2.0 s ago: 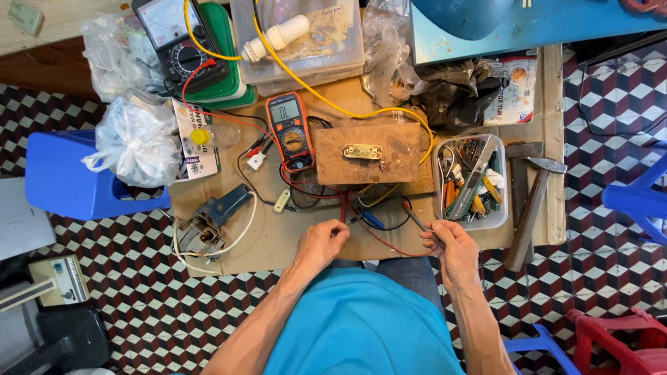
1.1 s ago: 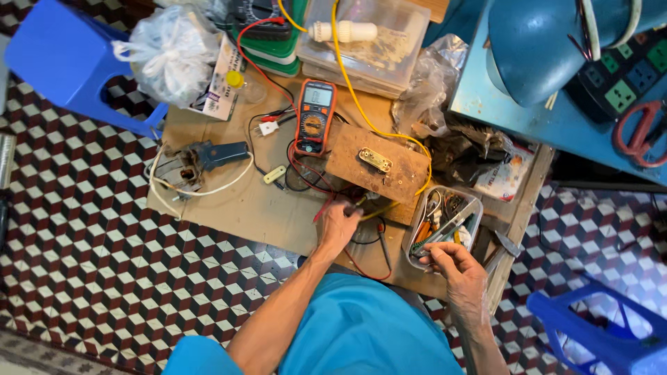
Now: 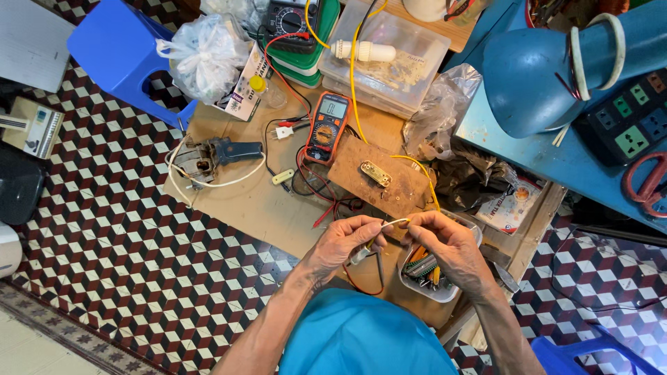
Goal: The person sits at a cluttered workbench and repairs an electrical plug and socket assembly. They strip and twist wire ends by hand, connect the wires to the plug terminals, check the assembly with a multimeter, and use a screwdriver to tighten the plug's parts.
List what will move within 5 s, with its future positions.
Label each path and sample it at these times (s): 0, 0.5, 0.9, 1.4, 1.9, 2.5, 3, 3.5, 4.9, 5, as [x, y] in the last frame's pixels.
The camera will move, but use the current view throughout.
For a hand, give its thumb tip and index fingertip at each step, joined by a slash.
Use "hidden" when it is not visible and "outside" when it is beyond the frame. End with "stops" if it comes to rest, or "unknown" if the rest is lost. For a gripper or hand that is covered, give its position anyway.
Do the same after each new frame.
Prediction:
left hand: [373, 226]/[387, 231] [385, 193]/[390, 195] [385, 189]/[385, 193] [382, 187]/[382, 190] [379, 188]/[379, 193] [384, 185]/[386, 190] [385, 186]/[388, 190] [385, 185]/[388, 188] [385, 179]/[389, 184] [385, 179]/[388, 184]
right hand: [418, 230]/[409, 227] [389, 241]/[388, 235] [418, 192]/[414, 192] [412, 181]/[404, 181] [401, 178]/[398, 180] [395, 176]/[393, 178] [394, 176]/[394, 178] [391, 174]/[391, 176] [389, 169]/[394, 169] [387, 169]/[394, 169]

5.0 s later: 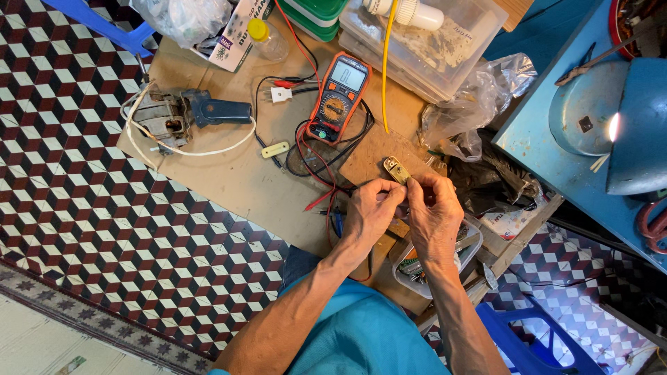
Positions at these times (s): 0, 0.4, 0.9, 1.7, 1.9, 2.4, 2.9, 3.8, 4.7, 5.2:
left hand: [402, 189]/[403, 193] [402, 189]/[402, 193] [402, 188]/[402, 191] [401, 192]/[401, 195] [401, 193]/[401, 195] [401, 194]/[403, 195] [400, 193]/[403, 195] [402, 192]/[393, 189] [398, 192]/[389, 171] [398, 194]/[390, 166]

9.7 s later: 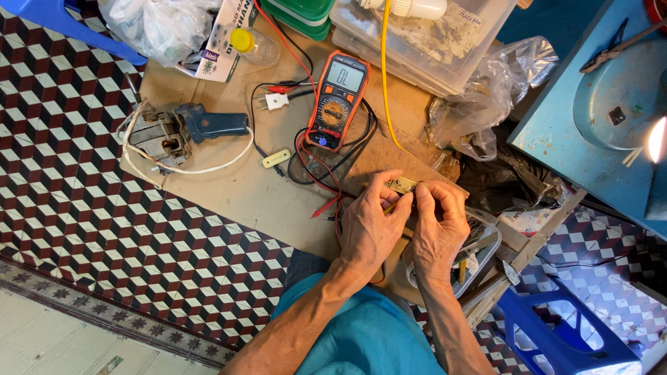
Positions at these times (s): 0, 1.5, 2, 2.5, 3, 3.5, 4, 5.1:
small cream socket body with brass terminals: [401, 184] [398, 186] [399, 187] [403, 191] [404, 195] stops
yellow cable with white wire end: [392, 132] [392, 135] [394, 137] [398, 141] [400, 142] [401, 141] [405, 142] [405, 147]
left hand: [411, 197]/[397, 171] [411, 195]/[398, 175] [410, 195]/[397, 176] [411, 196]/[398, 178] [410, 198]/[399, 180] [412, 202]/[400, 185] stops
right hand: [422, 190]/[422, 190] [422, 191]/[419, 196] [423, 193]/[419, 194] [452, 196]/[446, 195] [458, 216]/[459, 206] [438, 223]/[448, 207] [423, 213]/[428, 204] [446, 219]/[443, 217]

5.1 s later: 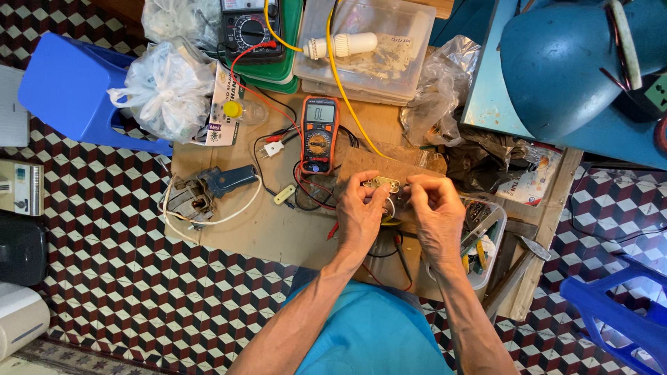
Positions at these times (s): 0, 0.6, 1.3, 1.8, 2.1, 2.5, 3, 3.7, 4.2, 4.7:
right hand: [417, 188]/[416, 188] [422, 194]/[418, 189] [403, 189]/[404, 184] [394, 188]/[395, 184] [392, 185]/[393, 180] [392, 182]/[395, 178] [393, 184]/[399, 180] stops

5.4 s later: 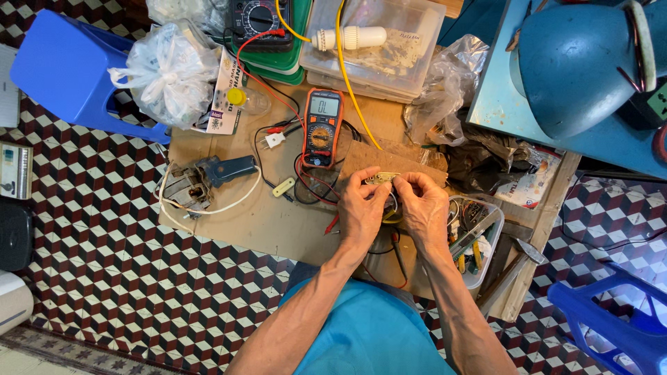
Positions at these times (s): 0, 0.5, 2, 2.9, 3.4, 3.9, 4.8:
small cream socket body with brass terminals: [380, 178] [382, 179] [386, 184] [386, 184] [384, 194] stops
yellow cable with white wire end: [370, 135] [372, 136] [371, 136] [361, 126] [368, 143] [372, 143] [372, 147]
left hand: [388, 185]/[377, 170] [387, 186]/[376, 172] [396, 213]/[396, 205] [385, 170]/[383, 170] [383, 177]/[382, 178] [379, 178]/[378, 180] [385, 181]/[381, 182]
right hand: [399, 178]/[398, 181] [397, 179]/[397, 184] [404, 234]/[408, 215] [459, 179]/[460, 177] [382, 205]/[403, 193] [381, 207]/[397, 190] [418, 198]/[423, 186]

